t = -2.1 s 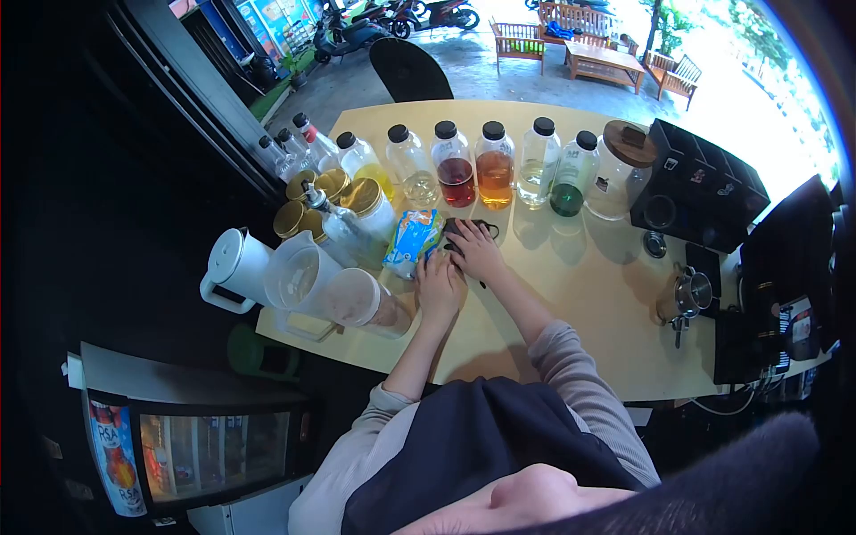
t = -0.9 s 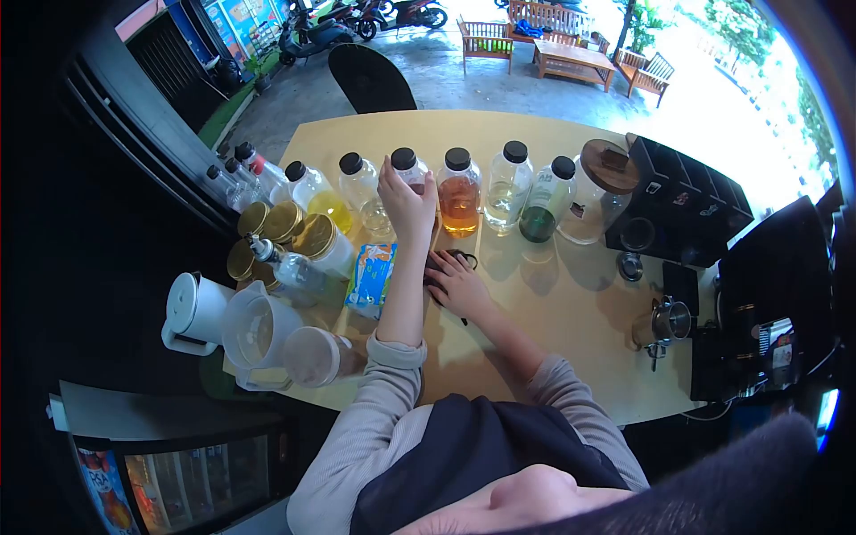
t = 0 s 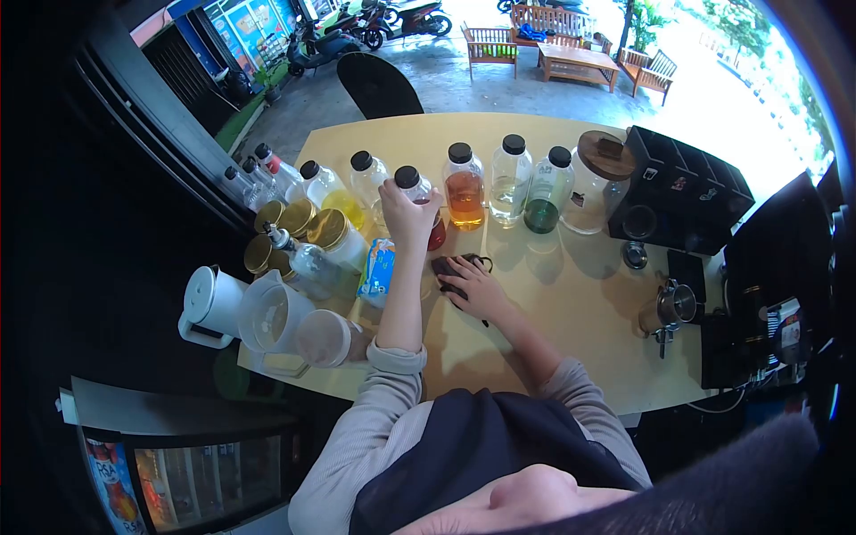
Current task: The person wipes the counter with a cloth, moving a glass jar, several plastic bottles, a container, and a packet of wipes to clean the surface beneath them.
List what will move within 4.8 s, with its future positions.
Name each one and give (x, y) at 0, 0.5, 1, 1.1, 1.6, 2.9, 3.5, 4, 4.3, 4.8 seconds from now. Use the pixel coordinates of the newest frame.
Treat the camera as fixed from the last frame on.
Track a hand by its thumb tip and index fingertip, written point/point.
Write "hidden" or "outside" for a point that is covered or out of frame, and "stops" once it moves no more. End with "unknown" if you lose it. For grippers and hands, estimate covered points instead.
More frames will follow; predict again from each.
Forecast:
dark cleaning cloth: (453, 272) (457, 279) (477, 291) (477, 287) (471, 277) (433, 236) (427, 223) (425, 209) (433, 235) (426, 214)
black-capped bottle of red syrup: (421, 210) (422, 221) (424, 261) (423, 269) (416, 295) stops
left hand: (435, 187)/(397, 177) (426, 185)/(404, 189) (428, 229)/(407, 227) (426, 240)/(405, 238) (421, 272)/(401, 263) (418, 285)/(402, 263) stops
right hand: (447, 292)/(442, 272) (453, 299)/(447, 280) (472, 306)/(463, 292) (472, 301)/(464, 288) (469, 297)/(461, 274) (418, 267)/(420, 233) (420, 252)/(419, 224) (409, 233)/(419, 207) (424, 265)/(422, 235) (411, 234)/(419, 208)

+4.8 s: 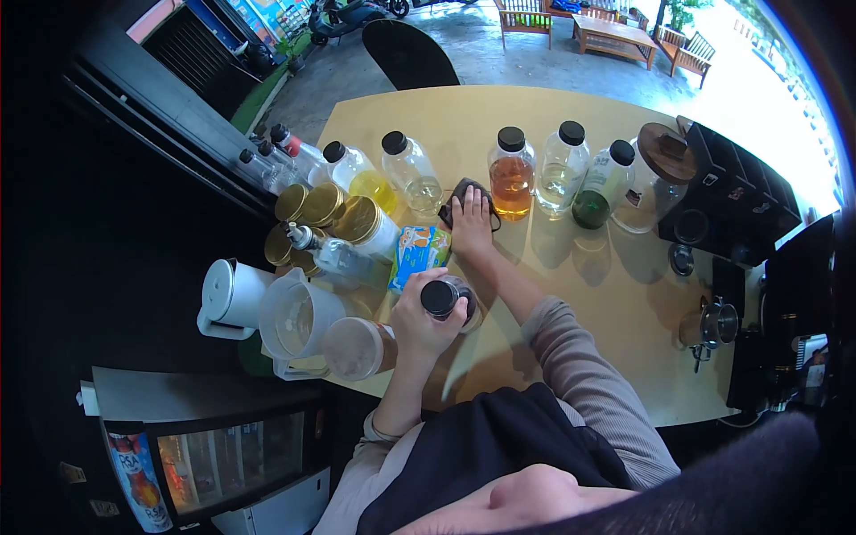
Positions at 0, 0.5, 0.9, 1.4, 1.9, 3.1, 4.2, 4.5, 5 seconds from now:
dark cleaning cloth: (465, 199) (478, 234) (466, 200) (477, 230) (536, 264) (511, 257) (530, 302) stops
black-capped bottle of red syrup: (449, 298) (451, 299) (448, 298) (452, 298) (455, 300) (451, 301) (466, 233) (464, 213) (467, 188)
left hand: (460, 294)/(441, 268) (461, 296)/(443, 268) (462, 296)/(443, 267) (462, 296)/(443, 269) (461, 291)/(442, 268) (454, 289)/(438, 270) (463, 195)/(445, 193) (467, 175)/(446, 177) (470, 150)/(447, 151)
right hand: (448, 220)/(457, 192) (465, 264)/(464, 234) (454, 219)/(457, 194) (473, 260)/(464, 232) (534, 289)/(536, 248) (508, 271)/(499, 254) (535, 318)/(523, 308) stops

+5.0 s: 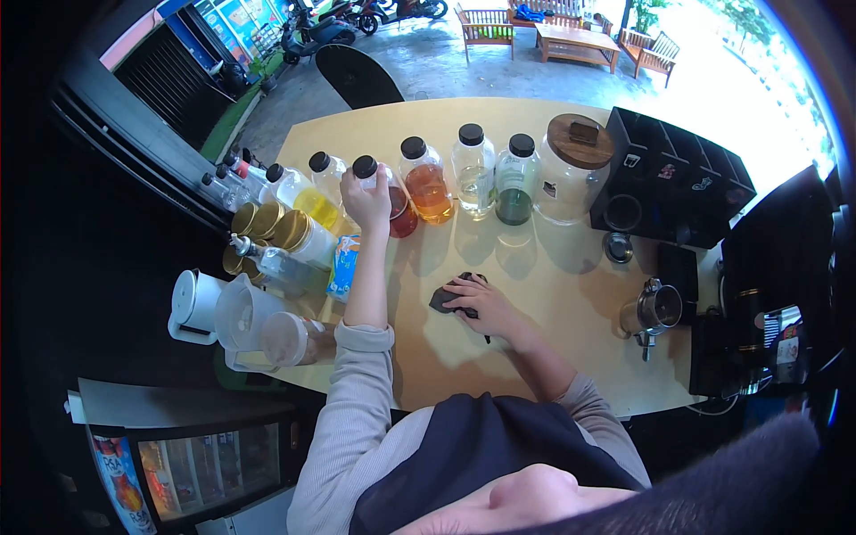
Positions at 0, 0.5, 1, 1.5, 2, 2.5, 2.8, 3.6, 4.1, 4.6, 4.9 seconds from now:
dark cleaning cloth: (452, 297) (452, 295) (452, 297) (450, 296) (450, 296) (451, 296) (450, 298) (405, 267) (368, 237) (365, 246) (356, 223)
black-capped bottle of pale syrup: (330, 179) (330, 179) (330, 179) (338, 183) (339, 195) (352, 226) (361, 252) (361, 300) stops
left hand: (382, 162)/(364, 165) (386, 149)/(366, 152) (374, 147)/(351, 138) (351, 167)/(307, 160) (357, 183)/(310, 175) (369, 216)/(319, 202) (382, 249)/(327, 229) (382, 308)/(331, 281) stops
right hand: (458, 312)/(447, 303) (459, 312)/(447, 303) (459, 312)/(446, 303) (458, 311)/(446, 302) (458, 311)/(447, 302) (458, 312)/(447, 303) (458, 312)/(448, 304) (410, 277)/(399, 267) (368, 247)/(361, 231) (375, 274)/(362, 249) (359, 244)/(350, 220)

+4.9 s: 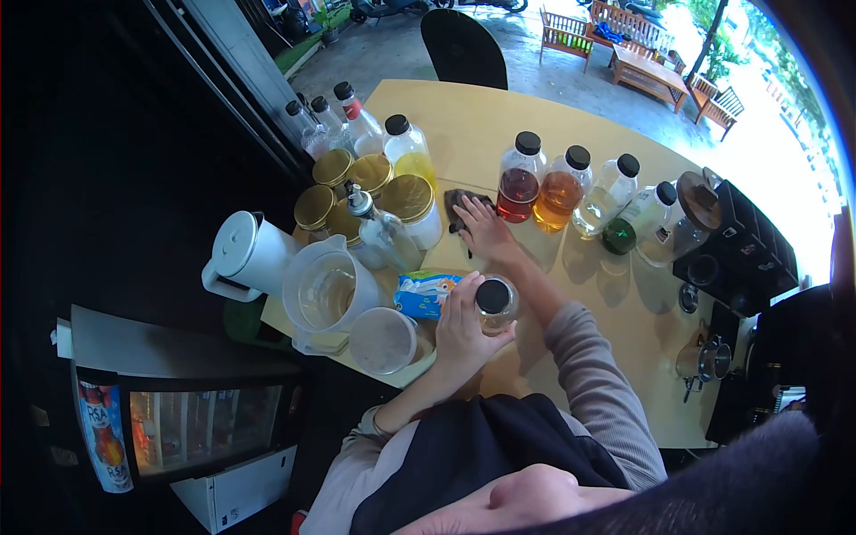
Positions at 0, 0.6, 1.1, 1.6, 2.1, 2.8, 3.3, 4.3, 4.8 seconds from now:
dark cleaning cloth: (463, 206) (458, 207) (457, 185) (461, 194) (459, 201) (458, 190) (469, 235) (465, 190) (467, 185)
right hand: (461, 230)/(456, 202) (455, 230)/(444, 207) (447, 207)/(450, 182) (448, 215)/(454, 186) (454, 225)/(454, 201) (448, 208)/(452, 187) (472, 256)/(465, 236) (444, 207)/(460, 183) (449, 202)/(462, 176)

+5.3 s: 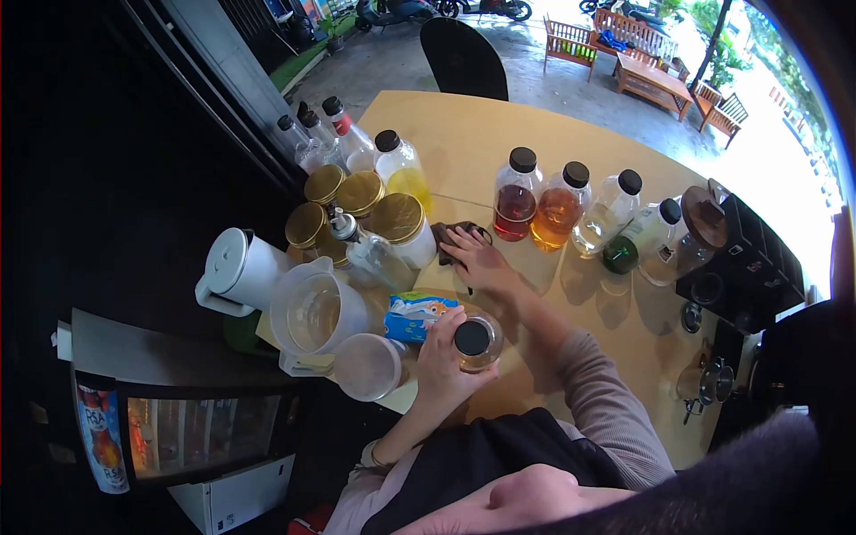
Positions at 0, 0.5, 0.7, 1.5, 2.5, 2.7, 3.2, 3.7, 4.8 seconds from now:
dark cleaning cloth: (455, 239) (454, 200) (454, 217) (488, 275) (455, 222) (454, 214) (454, 221) (451, 219) (515, 285)
black-capped bottle of pale syrup: (476, 341) (476, 336) (475, 334) (470, 330) (471, 338) (472, 338) (473, 341) (470, 336) (464, 241)
left hand: (493, 356)/(461, 311) (493, 357)/(461, 313) (493, 357)/(460, 312) (490, 352)/(456, 309) (494, 355)/(458, 311) (494, 354)/(459, 310) (494, 354)/(459, 311) (494, 356)/(458, 313) (497, 250)/(452, 217)
right hand: (458, 259)/(444, 236) (445, 215)/(448, 191) (456, 236)/(445, 215) (489, 300)/(478, 276) (451, 241)/(446, 216) (447, 231)/(445, 205) (448, 239)/(444, 214) (447, 238)/(442, 216) (515, 310)/(506, 292)

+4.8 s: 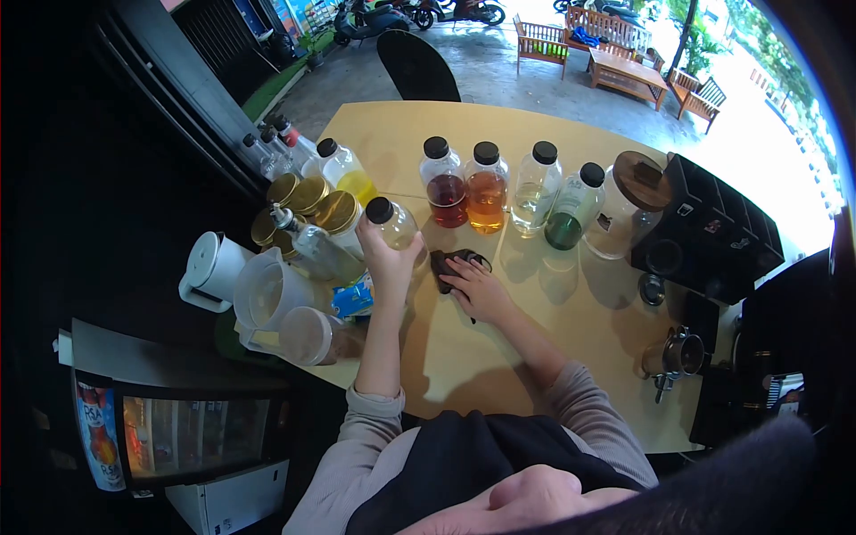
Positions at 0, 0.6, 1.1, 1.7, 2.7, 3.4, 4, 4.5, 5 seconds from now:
dark cleaning cloth: (452, 266) (451, 265) (451, 265) (443, 257) (408, 260) (469, 292) (470, 290) (467, 290) (450, 268)
black-capped bottle of pale syrup: (395, 227) (393, 178) (396, 173) (396, 180) stops
blue packet of wipes: (353, 297) (353, 297) (353, 297) (362, 301) (364, 305) (394, 304) (411, 279) (409, 277) (397, 270)
left hand: (418, 230)/(371, 204) (414, 174)/(367, 153) (414, 165)/(360, 141) (405, 293)/(397, 280) (403, 315)/(403, 300) (430, 316)/(432, 299) (419, 313)/(425, 313) (437, 318)/(439, 317) (405, 302)/(407, 302)
right hand: (453, 290)/(444, 274) (454, 290)/(444, 274) (454, 290)/(445, 275) (442, 278)/(432, 259) (419, 279)/(403, 267) (483, 313)/(466, 303) (484, 313)/(467, 302) (479, 312)/(463, 298) (453, 291)/(445, 271)

